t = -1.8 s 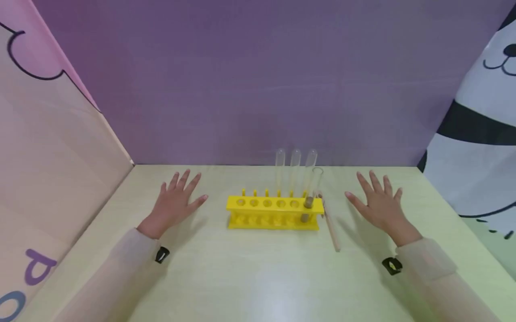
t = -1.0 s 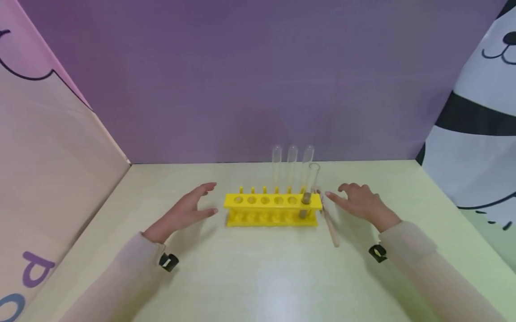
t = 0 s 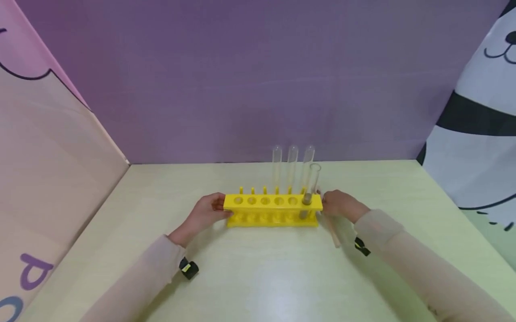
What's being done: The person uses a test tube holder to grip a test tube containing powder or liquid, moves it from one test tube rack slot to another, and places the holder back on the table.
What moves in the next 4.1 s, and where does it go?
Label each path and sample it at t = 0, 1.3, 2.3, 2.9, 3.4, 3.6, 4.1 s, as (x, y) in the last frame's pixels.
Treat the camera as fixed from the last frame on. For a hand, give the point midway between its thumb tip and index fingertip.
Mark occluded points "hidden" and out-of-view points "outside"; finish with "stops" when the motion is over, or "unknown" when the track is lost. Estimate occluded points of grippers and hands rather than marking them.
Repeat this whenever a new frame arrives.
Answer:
wooden test tube holder: (327, 217) (321, 201) (341, 183) (354, 170) (358, 156) (353, 159) (351, 155)
right hand: (324, 206) (325, 209) (345, 189) (364, 182) (367, 170) stops

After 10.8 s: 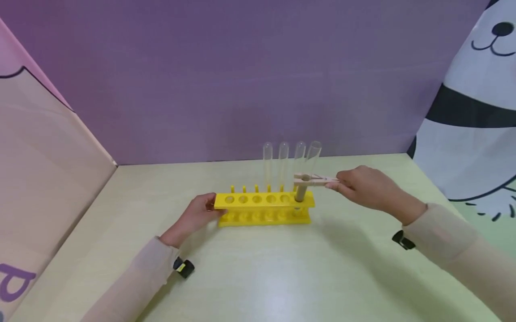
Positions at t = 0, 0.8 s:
wooden test tube holder: (326, 182) (330, 167)
glass test tube with gray powder: (307, 174) (309, 161)
right hand: (336, 192) (342, 179)

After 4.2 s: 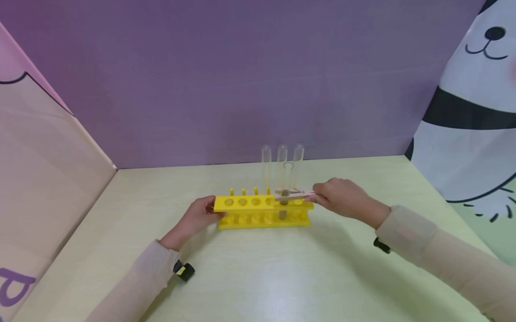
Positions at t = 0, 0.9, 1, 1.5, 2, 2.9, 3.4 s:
wooden test tube holder: (306, 195) (306, 194) (306, 193) (308, 187) (310, 178) (312, 168) (312, 166)
right hand: (317, 203) (317, 203) (317, 201) (320, 196) (322, 188) (326, 179) (327, 178)

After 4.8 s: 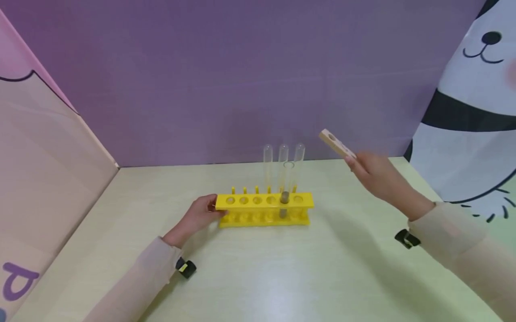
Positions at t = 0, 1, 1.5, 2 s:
wooden test tube holder: (346, 152) (326, 202) (323, 213) (323, 216)
right hand: (350, 165) (328, 205) (320, 210) (318, 212)

